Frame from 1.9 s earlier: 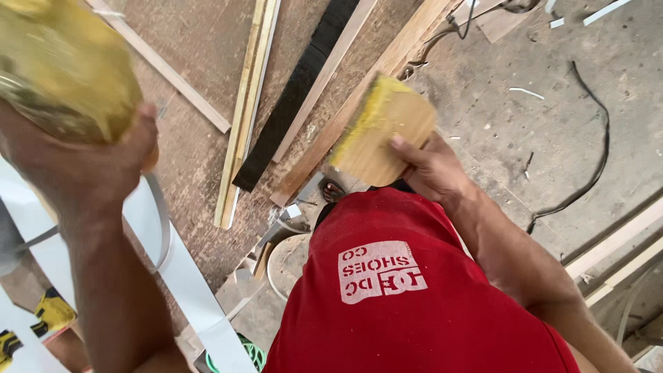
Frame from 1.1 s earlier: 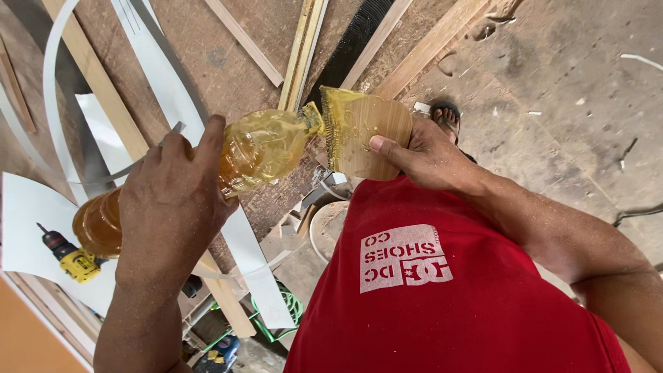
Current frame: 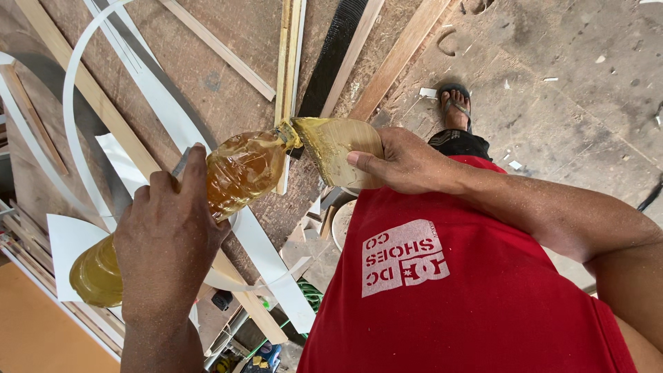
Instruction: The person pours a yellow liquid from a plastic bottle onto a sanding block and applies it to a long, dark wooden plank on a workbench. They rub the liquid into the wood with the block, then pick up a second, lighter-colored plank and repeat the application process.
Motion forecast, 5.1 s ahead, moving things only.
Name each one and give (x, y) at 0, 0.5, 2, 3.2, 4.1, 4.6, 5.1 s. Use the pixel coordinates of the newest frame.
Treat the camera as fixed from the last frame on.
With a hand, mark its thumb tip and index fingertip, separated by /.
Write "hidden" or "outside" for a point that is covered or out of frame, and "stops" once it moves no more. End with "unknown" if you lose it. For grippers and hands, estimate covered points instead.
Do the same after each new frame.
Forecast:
plastic bottle of yellow glue: (186, 209) (191, 221) (194, 145) hidden hidden hidden hidden
flat wood-grain glue spreader: (338, 150) (333, 144) (373, 114) (342, 161) (351, 163) (340, 164) (347, 169)
light orange-brown wooden plank: (402, 54) (402, 54) (402, 54) (437, 34) (431, 44) stops
left hand: (220, 222)/(196, 155) (224, 240)/(193, 170) (203, 132)/(147, 148) (341, 176)/(318, 163) (339, 171)/(321, 163) stops
right hand: (352, 161)/(355, 172) (345, 157)/(343, 158) (385, 131)/(381, 96) (355, 181)/(336, 173) (363, 170)/(343, 169) (350, 174)/(329, 167) (359, 177)/(339, 177)

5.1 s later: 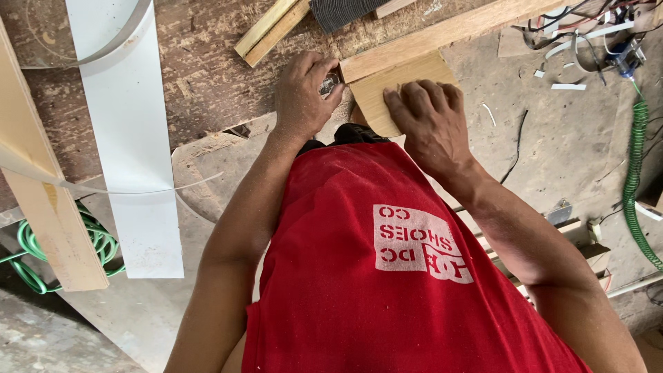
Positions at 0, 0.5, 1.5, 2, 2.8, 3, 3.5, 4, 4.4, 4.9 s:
flat wood-grain glue spreader: (404, 91) (388, 81) (410, 88) (443, 51) (518, 25) (516, 23) (534, 44) outside (555, 23) outside
light orange-brown wooden plank: (456, 28) (461, 23) (467, 23) (519, 6) (492, 24) (491, 22) (514, 9) (519, 9) (510, 13) outside
left hand: (342, 88)/(334, 66) (337, 88)/(334, 66) (341, 87)/(337, 61) (340, 89)/(335, 63) (356, 87)/(348, 60) (352, 86)/(350, 63) (350, 85)/(352, 59) (353, 85)/(349, 61) (353, 85)/(350, 60) (360, 89)/(354, 54)
right hand: (406, 108)/(389, 94) (382, 108)/(372, 85) (414, 104)/(398, 91) (443, 75)/(431, 55) (516, 50)/(506, 30) (517, 49)/(505, 28) (535, 63)/(525, 43) (576, 36)/(575, 2) (547, 57)/(544, 26) (649, 22)/outside

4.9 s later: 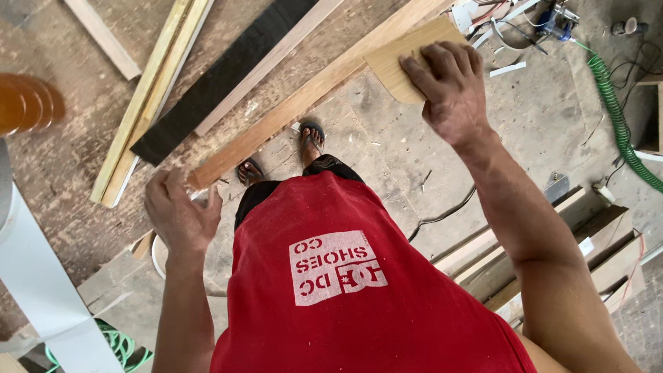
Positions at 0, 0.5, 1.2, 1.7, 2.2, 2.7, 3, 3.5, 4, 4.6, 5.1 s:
flat wood-grain glue spreader: (416, 59) (426, 25) (418, 32) outside outside outside outside outside outside outside outside
light orange-brown wooden plank: (331, 77) (358, 56) (352, 49) (403, 20) (403, 22) (420, 10) (425, 6) (422, 9) (429, 6) (429, 3) (420, 8)
left hand: (211, 192)/(181, 174) (335, 103)/(321, 63) (321, 74)/(326, 65) (340, 90)/(334, 69) (336, 94)/(332, 64) (335, 94)/(333, 66) (337, 91)/(334, 62) (334, 91)/(331, 63) stops
right hand: (419, 73)/(407, 60) (429, 45)/(415, 32) (421, 59)/(409, 41) outside outside outside outside outside outside outside outside

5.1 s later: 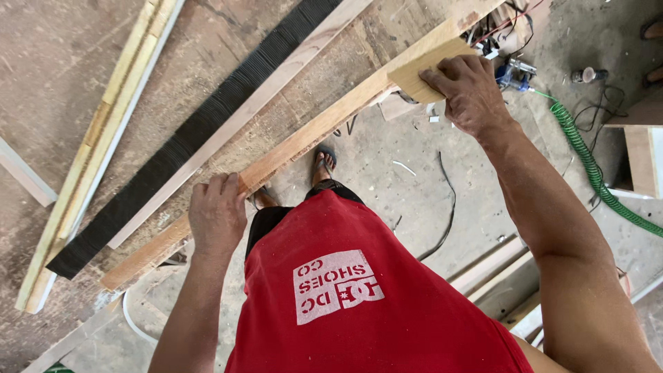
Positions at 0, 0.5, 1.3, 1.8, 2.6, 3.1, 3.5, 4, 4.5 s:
flat wood-grain glue spreader: (432, 69) (419, 111) (434, 135) (502, 110) (519, 72) (501, 94) (495, 86) (471, 68) (487, 68)
light orange-brown wooden plank: (311, 133) (294, 138) (292, 122) (307, 132) outside outside outside outside outside
long black laminate strip: (207, 122) (207, 122) (207, 122) (207, 122) (207, 122) (207, 122) (207, 122) (230, 77) (253, 71)
left hand: (241, 202)/(236, 178) (244, 203)/(230, 180) (214, 191)/(200, 164) (200, 240)/(187, 224) outside outside unknown
right hand: (444, 99)/(422, 78) (421, 127)/(412, 108) (431, 157)/(430, 140) (506, 130)/(522, 107) (527, 90)/(555, 61) (511, 110)/(532, 87) (512, 106)/(531, 77) (471, 82)/(488, 58) (491, 91)/(500, 68)

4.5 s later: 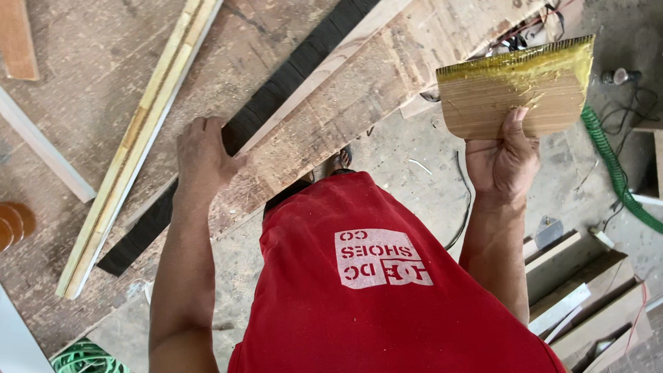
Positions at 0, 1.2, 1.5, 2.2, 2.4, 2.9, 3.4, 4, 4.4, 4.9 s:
flat wood-grain glue spreader: (515, 90) (545, 117) (544, 117) (521, 81) (495, 77) (460, 75) (432, 92) (438, 81) (442, 73) (447, 63)
long black laminate strip: (280, 85) (304, 125) (324, 115) (352, 104) (352, 105) (347, 110) (347, 110) (351, 108) (343, 113) (336, 116)
left hand: (248, 162)/(224, 127) (290, 168)/(276, 137) (291, 170)/(280, 143) (306, 163)/(298, 135) (308, 163)/(302, 132) stops
right hand: (517, 114)/(528, 91) (546, 139)/(553, 118) (547, 140)/(557, 122) (532, 104)/(526, 80) (488, 90)/(490, 73) (460, 91)/(447, 75) (432, 112)/(421, 93) (548, 66)/(516, 28) (523, 68)/(493, 30) (456, 90)/(447, 62)

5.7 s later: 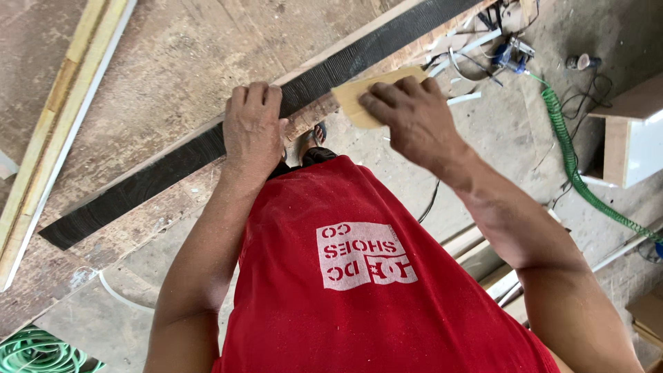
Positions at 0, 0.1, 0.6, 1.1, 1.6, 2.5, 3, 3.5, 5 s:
flat wood-grain glue spreader: (379, 95) (369, 81) (356, 101) (358, 78) (304, 106) (242, 161) (224, 158) (266, 143) (138, 241)
long black laminate strip: (306, 88) (302, 88) (301, 84) (299, 90) (268, 107) (243, 126) (245, 121) (242, 130) (171, 177)
left hand: (284, 129)/(276, 97) (284, 129)/(276, 99) (285, 128)/(276, 98) (286, 129)/(274, 95) (260, 152)/(239, 137) (174, 197)/(149, 184) (171, 196)/(150, 186) (159, 192)/(152, 182) (79, 254)/(56, 247)
right hand: (387, 113)/(362, 95) (375, 101)/(352, 93) (365, 123)/(339, 107) (370, 107)/(356, 75) (321, 137)/(305, 118) (266, 180)/(242, 161) (224, 183)/(210, 169) (273, 160)/(251, 138) (157, 254)/(134, 246)

